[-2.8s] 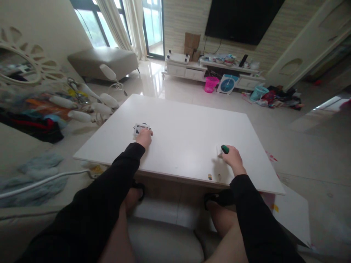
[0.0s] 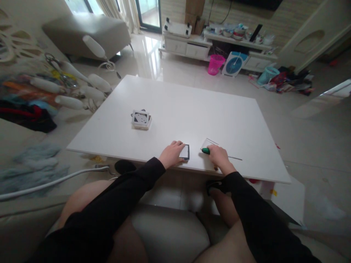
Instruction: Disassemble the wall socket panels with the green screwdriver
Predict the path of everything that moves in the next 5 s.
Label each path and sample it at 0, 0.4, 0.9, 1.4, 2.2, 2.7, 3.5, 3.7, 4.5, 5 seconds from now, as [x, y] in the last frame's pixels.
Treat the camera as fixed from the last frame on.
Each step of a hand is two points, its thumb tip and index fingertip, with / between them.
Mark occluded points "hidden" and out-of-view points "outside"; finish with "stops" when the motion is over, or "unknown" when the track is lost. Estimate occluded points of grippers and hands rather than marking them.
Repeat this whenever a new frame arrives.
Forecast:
green screwdriver: [207, 151] [212, 140] [214, 139] [210, 140] [210, 150] [204, 141] [210, 146] [210, 144] [211, 146] [208, 143]
right hand: [212, 152]/[208, 152] [207, 136]/[208, 133] [213, 134]/[217, 135] [207, 137]/[213, 138] [215, 139]/[216, 147] [200, 140]/[205, 138] [214, 138]/[217, 143] [212, 137]/[216, 141] [214, 138]/[216, 144] [206, 139]/[212, 140]

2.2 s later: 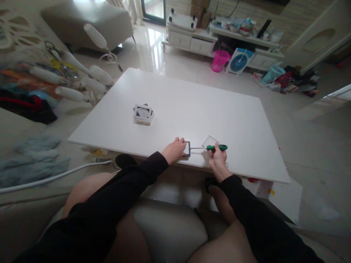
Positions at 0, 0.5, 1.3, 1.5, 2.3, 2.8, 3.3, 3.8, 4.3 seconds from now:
green screwdriver: [212, 148] [207, 138] [213, 143] [213, 141] [213, 143] [211, 141] [212, 147] [212, 144] [212, 148]
right hand: [217, 137]/[218, 145] [203, 136]/[208, 135] [217, 135]/[219, 141] [215, 135]/[219, 139] [217, 135]/[219, 142] [209, 136]/[215, 138] [217, 139]/[218, 145] [212, 139]/[217, 142] [217, 140]/[217, 147]

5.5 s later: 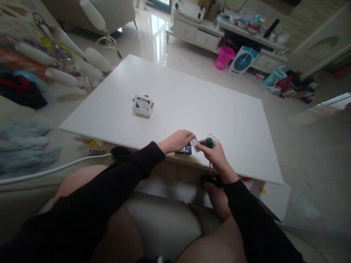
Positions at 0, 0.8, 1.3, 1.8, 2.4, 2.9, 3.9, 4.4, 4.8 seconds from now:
green screwdriver: [210, 144] [208, 143] [217, 133] [211, 135] [211, 137] [211, 138] [223, 140] [210, 141] [212, 142]
white switch rocker: hidden [181, 145] [184, 146] [184, 147] [184, 147] [184, 147] [189, 136] [198, 140] [198, 139]
left hand: [196, 135]/[192, 144] [180, 154]/[181, 143] [182, 154]/[183, 144] [182, 155]/[184, 145] [183, 156]/[184, 145] [183, 155]/[184, 145] [186, 143]/[194, 131] [197, 148]/[204, 135] [197, 147]/[201, 134]
right hand: [196, 143]/[199, 143] [202, 145]/[206, 145] [221, 128]/[224, 131] [214, 130]/[219, 132] [214, 130]/[218, 134] [214, 131]/[217, 136] [222, 129]/[224, 133] [199, 141]/[201, 141] [198, 143]/[201, 139]

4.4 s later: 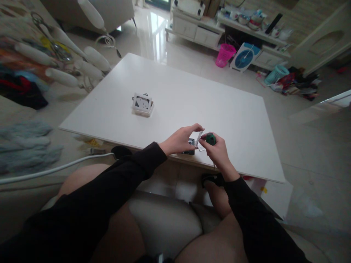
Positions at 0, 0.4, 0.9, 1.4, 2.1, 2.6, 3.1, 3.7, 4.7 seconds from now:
green screwdriver: [211, 140] [212, 140] [210, 141] [211, 140] [208, 143] [205, 143] [205, 142] [220, 133] [203, 132]
white switch rocker: [199, 138] [198, 137] [198, 138] [200, 137] [200, 144] [200, 144] [199, 144] [202, 145] [202, 145]
left hand: [197, 147]/[204, 133] [198, 145]/[201, 132] [197, 145]/[201, 133] [198, 146]/[202, 135] [182, 141]/[187, 139] [181, 141]/[183, 140] [180, 146]/[184, 144] [184, 154]/[190, 142] [183, 138]/[193, 131]
right hand: [199, 139]/[202, 140] [198, 141]/[201, 137] [198, 141]/[200, 137] [197, 139]/[205, 137] [203, 147]/[205, 146] [202, 146]/[204, 143] [200, 146]/[204, 143] [218, 129]/[221, 122] [202, 132]/[207, 126]

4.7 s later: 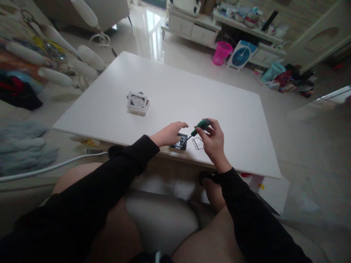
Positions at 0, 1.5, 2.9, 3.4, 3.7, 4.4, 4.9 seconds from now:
green screwdriver: [198, 129] [197, 130] [194, 126] [192, 130] [192, 127] [192, 124] [193, 124]
left hand: [178, 136]/[188, 129] [192, 120]/[195, 118] [202, 127]/[208, 127] [198, 125]/[208, 127] [201, 131]/[199, 125] [200, 125]/[195, 121] [201, 126]/[195, 120]
right hand: [196, 128]/[202, 122] [195, 129]/[200, 123] [187, 140]/[188, 132] [186, 149]/[187, 141] stops

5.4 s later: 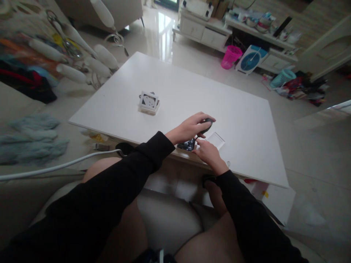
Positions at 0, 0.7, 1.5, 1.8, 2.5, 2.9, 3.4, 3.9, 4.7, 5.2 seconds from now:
left hand: [212, 124]/[214, 125] [214, 128]/[214, 128] [217, 136]/[208, 128] [217, 126]/[217, 127] [216, 128]/[213, 128] [217, 128]/[214, 125] [216, 133]/[210, 124] [217, 131]/[210, 125] [215, 125]/[215, 122] [212, 123]/[214, 121]

